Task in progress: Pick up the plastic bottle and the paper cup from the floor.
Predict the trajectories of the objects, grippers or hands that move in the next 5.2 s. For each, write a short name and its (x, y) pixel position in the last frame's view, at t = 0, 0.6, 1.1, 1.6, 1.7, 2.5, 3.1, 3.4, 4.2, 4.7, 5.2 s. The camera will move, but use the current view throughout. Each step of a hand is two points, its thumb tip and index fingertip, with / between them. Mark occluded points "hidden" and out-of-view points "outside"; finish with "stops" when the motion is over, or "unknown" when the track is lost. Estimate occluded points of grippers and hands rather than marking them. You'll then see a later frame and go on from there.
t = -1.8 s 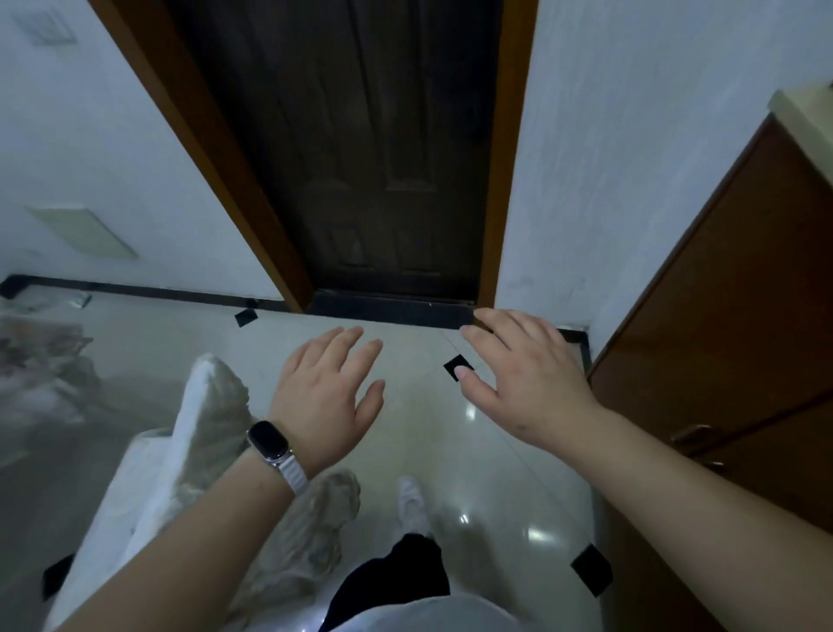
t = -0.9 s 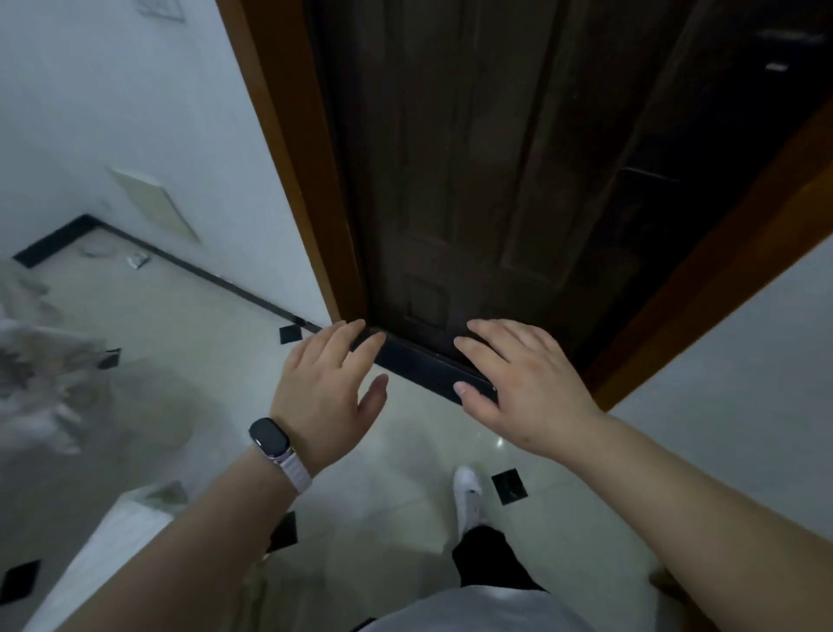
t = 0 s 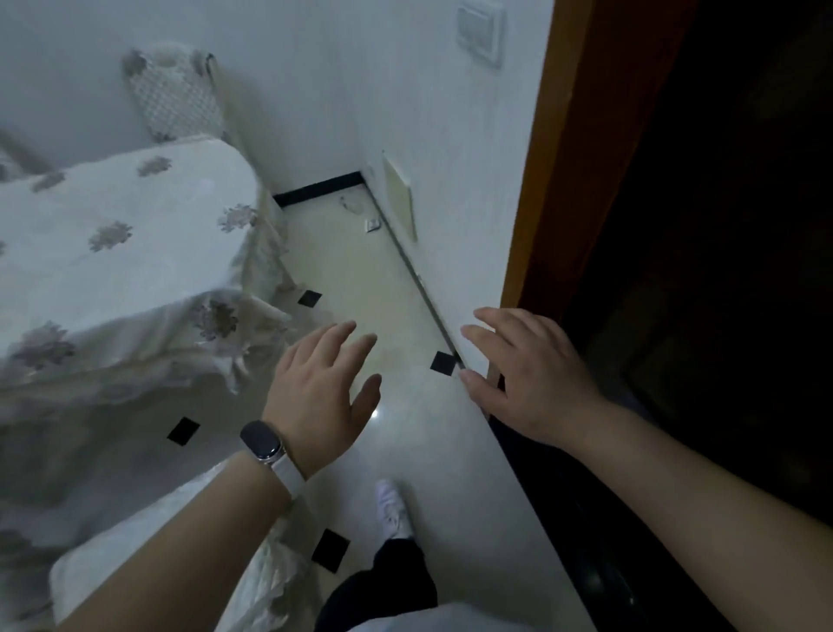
left hand: (372, 378)/(364, 340) (265, 213)/(263, 199) (265, 161)/(264, 156) (275, 107)/(271, 105) (275, 103)/(271, 99) (264, 62)/(263, 60) (269, 53)/(267, 55) (278, 47)/(276, 49) (323, 147)/(322, 152) (349, 197)/(342, 202) (359, 202)/(351, 206)
right hand: (466, 369)/(471, 335) (319, 190)/(331, 179) (315, 149)/(322, 141) (310, 92)/(315, 88) (312, 89)/(316, 87) (295, 51)/(301, 51) (296, 53)/(300, 52) (304, 46)/(309, 48) (338, 148)/(344, 149) (364, 213)/(370, 211) (366, 225)/(372, 221)

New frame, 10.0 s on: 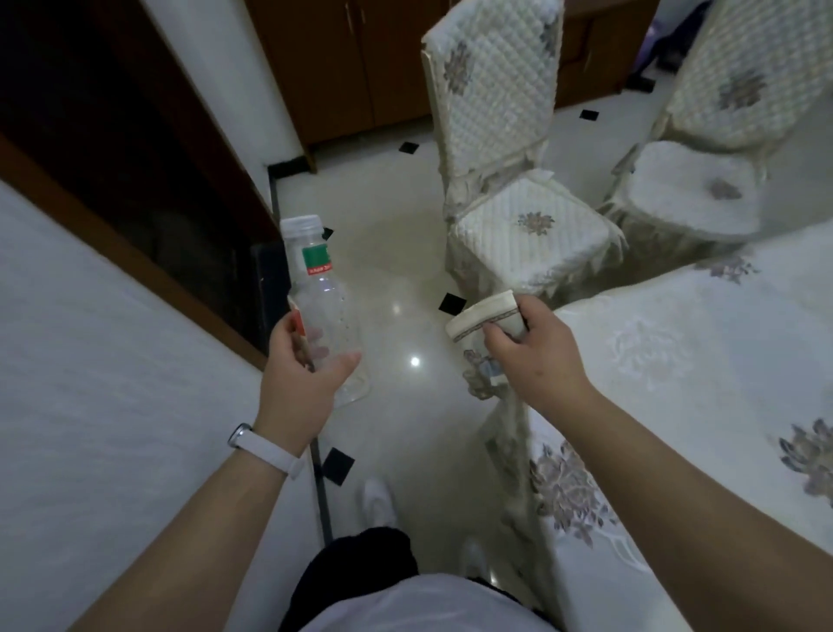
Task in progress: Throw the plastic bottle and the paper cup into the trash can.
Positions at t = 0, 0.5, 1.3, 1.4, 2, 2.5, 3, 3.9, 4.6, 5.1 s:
clear plastic bottle: (324, 313) (285, 164) (282, 59) (280, 39) (278, 2) outside outside outside outside outside
flattened paper cup: (487, 335) (392, 170) (361, 64) (355, 41) (343, 0) outside outside outside outside outside
left hand: (356, 352)/(313, 313) (304, 189)/(278, 161) (297, 80)/(277, 54) (294, 59)/(273, 34) (288, 18)/(272, 2) outside outside outside outside outside
right hand: (491, 324)/(490, 316) (396, 168)/(396, 164) (364, 62)/(363, 56) (358, 37)/(358, 34) outside outside outside outside outside outside

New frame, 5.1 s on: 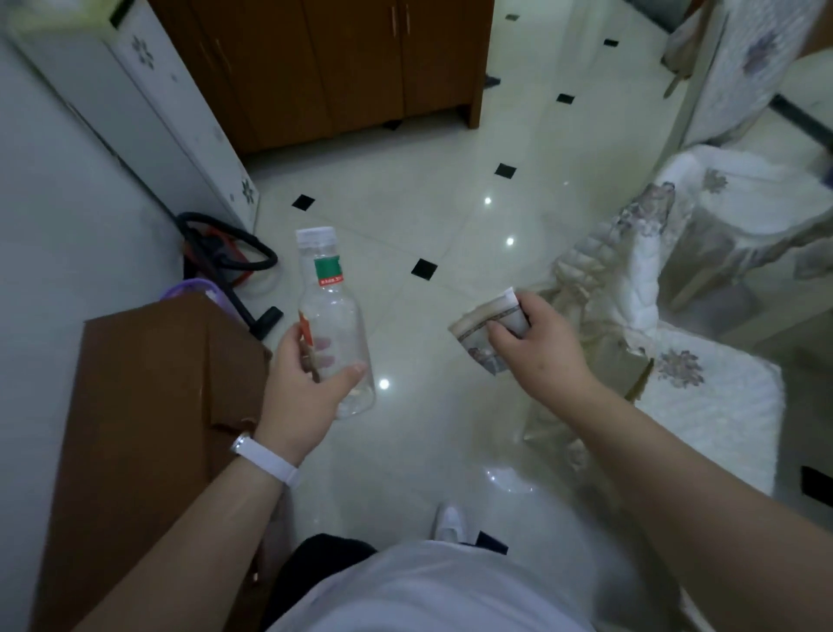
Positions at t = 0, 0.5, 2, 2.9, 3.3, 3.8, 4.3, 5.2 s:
clear plastic bottle: (335, 326) (355, 192) (532, 2) outside outside outside outside outside
flattened paper cup: (489, 328) (468, 198) (604, 13) outside outside outside outside outside
left hand: (365, 365)/(324, 323) (366, 213)/(345, 186) (532, 16)/outside outside outside outside outside outside
right hand: (496, 323)/(500, 323) (471, 190)/(476, 186) (608, 18)/(610, 14) outside outside outside outside outside

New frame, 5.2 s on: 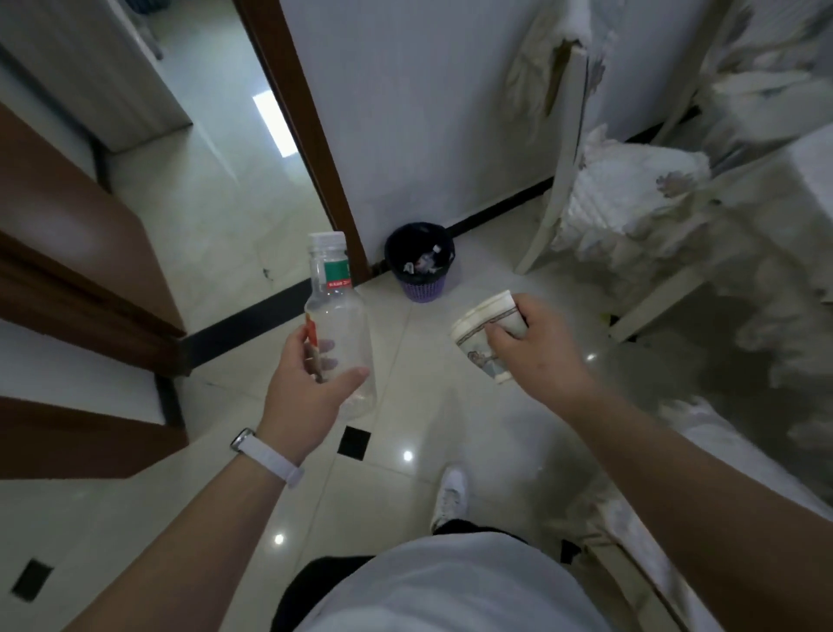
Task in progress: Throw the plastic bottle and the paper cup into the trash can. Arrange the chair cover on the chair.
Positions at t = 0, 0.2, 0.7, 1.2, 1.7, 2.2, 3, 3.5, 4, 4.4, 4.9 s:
clear plastic bottle: (338, 327) (361, 293) (391, 238) (397, 239) (403, 278) (415, 302) stops
flattened paper cup: (488, 335) (502, 274) (485, 183) (437, 142) (435, 217) (433, 249) (436, 241) (438, 235) (438, 235) hidden hidden
chair with quilted floral cover: (601, 163) (601, 163) (601, 163) (601, 163) (601, 163) (601, 163) (601, 163) (601, 163) (601, 163) (601, 163) (596, 134)
left hand: (362, 366)/(326, 323) (387, 297)/(354, 256) (396, 188)/(377, 162) (388, 156)/(381, 138) (410, 223)/(402, 208) (419, 253)/(406, 243) (429, 125)/(434, 114) (466, 28)/(474, 22) outside outside outside
right hand: (491, 327)/(492, 321) (508, 268)/(506, 261) (487, 179)/(489, 175) (438, 137)/(440, 135) (436, 211)/(438, 213) (433, 250)/(433, 250) (454, 128)/(466, 129) (507, 38)/(525, 36) (563, 29)/(588, 8) (566, 18)/(589, 4) outside

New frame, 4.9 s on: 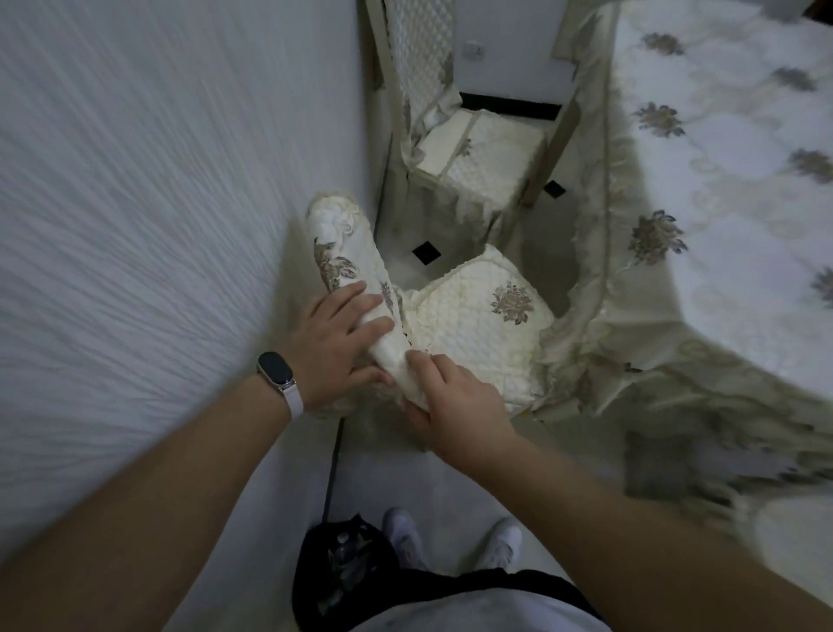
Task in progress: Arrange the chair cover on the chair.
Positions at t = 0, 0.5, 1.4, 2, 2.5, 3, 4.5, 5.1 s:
chair with quilted floral cover: (416, 326) (436, 306) (559, 238) (601, 210) (586, 219) (570, 222) (594, 178) (597, 181)
left hand: (396, 370)/(388, 319) (444, 332)/(428, 284) (652, 142)/(649, 113) (681, 67)/(678, 56) (668, 69)/(664, 63) (637, 81)/(650, 68) (676, 37)/(698, 29) (669, 48)/(693, 40)
right hand: (405, 399)/(412, 356) (452, 356)/(458, 322) (692, 195)/(694, 167) (739, 152)/(752, 131) (704, 129)/(739, 120) (683, 138)/(711, 132) (681, 98)/(707, 99) (680, 100)/(707, 103)

